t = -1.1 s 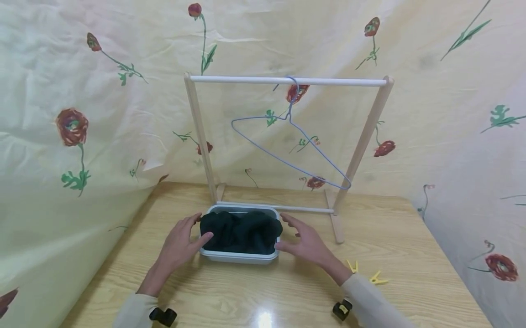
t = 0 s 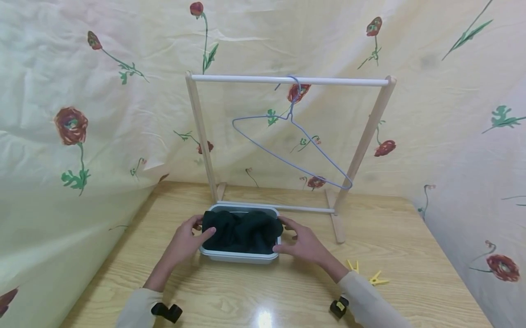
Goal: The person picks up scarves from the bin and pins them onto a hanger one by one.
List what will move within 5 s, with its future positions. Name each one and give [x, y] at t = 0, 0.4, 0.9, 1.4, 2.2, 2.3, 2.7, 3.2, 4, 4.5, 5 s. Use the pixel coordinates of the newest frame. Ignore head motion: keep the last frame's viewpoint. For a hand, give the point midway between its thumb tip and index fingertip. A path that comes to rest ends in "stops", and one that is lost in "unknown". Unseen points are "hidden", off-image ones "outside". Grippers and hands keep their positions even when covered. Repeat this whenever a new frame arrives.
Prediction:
left hand: [219, 222] [220, 219] [225, 220] [230, 222] [228, 228] [229, 228] [235, 217] [235, 229] [230, 227] [229, 218] [227, 208]

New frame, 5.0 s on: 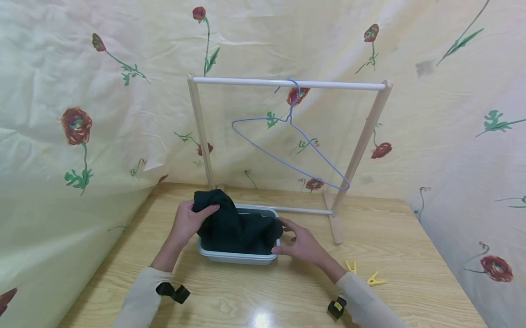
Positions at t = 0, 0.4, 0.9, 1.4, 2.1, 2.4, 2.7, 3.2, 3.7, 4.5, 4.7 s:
dark green scarf: [236, 227] [233, 225] [230, 219] [228, 212] [226, 205] [226, 204] [227, 203] [227, 200] [228, 198] [239, 203] [241, 205]
left hand: [225, 206] [222, 200] [220, 189] [219, 177] [218, 166] [217, 164] [217, 161] [217, 159] [218, 157] [226, 161] [227, 162]

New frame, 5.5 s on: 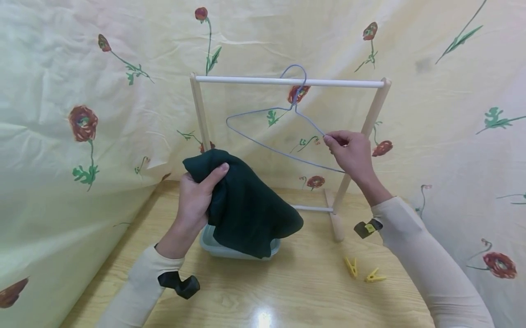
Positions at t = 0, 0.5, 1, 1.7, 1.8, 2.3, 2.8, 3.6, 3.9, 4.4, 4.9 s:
dark green scarf: [245, 204] [245, 203] [245, 203] [249, 200] [250, 200] [250, 195] [253, 190] [256, 190] [262, 195] stops
blue wire hanger: [291, 127] [293, 127] [295, 141] [288, 166] [286, 169] [280, 176] [271, 184] [265, 187] [265, 187] [264, 187] [260, 185]
left hand: [232, 163] [233, 161] [234, 160] [235, 157] [235, 157] [235, 150] [238, 143] [246, 148] [253, 153] [258, 158] [262, 161]
right hand: [334, 138] [341, 137] [345, 148] [335, 172] [333, 175] [325, 182] [319, 192] [314, 196] [314, 197] [312, 198] [308, 197]

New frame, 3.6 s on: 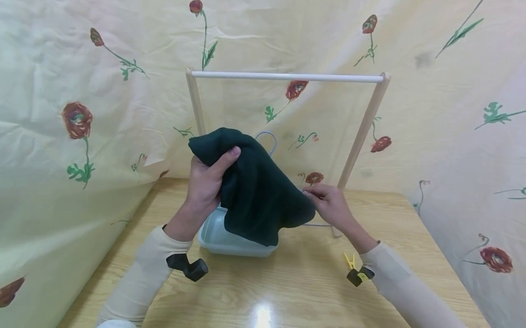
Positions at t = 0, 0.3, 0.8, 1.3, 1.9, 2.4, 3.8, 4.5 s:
dark green scarf: [253, 188] [260, 192] [261, 194] [261, 196] [256, 199] [256, 202] [250, 209] [255, 206]
blue wire hanger: [263, 184] [264, 184] [262, 184] [257, 182] [257, 181] [263, 175] [262, 172] [254, 180]
left hand: [243, 145] [251, 151] [255, 156] [260, 159] [250, 166] [250, 169] [243, 171] [245, 165]
right hand: [312, 193] [312, 193] [310, 195] [307, 194] [305, 194] [308, 188] [306, 188] [299, 194]

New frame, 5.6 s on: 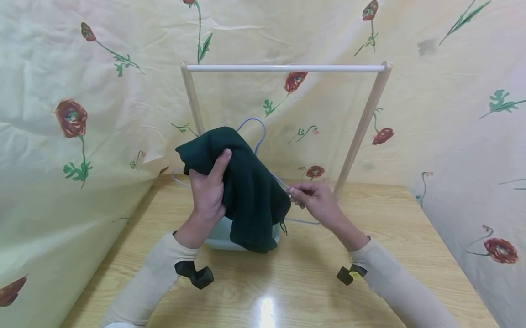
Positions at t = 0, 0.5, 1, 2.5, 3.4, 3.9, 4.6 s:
dark green scarf: [244, 187] [248, 191] [252, 193] [250, 208] stops
blue wire hanger: [251, 176] [251, 168] [254, 165] [255, 164] [253, 167] [252, 167] [248, 170]
left hand: [233, 147] [243, 150] [240, 154] [235, 166] [234, 175] [236, 178] [239, 181]
right hand: [298, 192] [297, 185] [299, 182] [306, 176] [305, 178] [304, 180] [301, 183]

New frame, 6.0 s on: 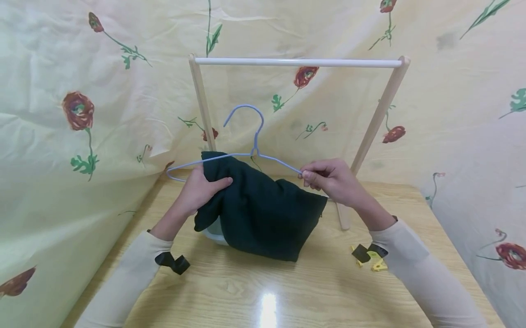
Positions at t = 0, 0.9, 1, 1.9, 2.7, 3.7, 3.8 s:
dark green scarf: [259, 208] [264, 208] [263, 208] [269, 214] [263, 213] [255, 191] [255, 188]
blue wire hanger: [252, 168] [255, 159] [255, 159] [256, 157] [250, 158] stops
left hand: [233, 172] [227, 170] [228, 171] [243, 173] [285, 192] [267, 157] [264, 152]
right hand: [310, 176] [313, 167] [313, 167] [314, 163] [309, 165] [306, 169] [305, 169]

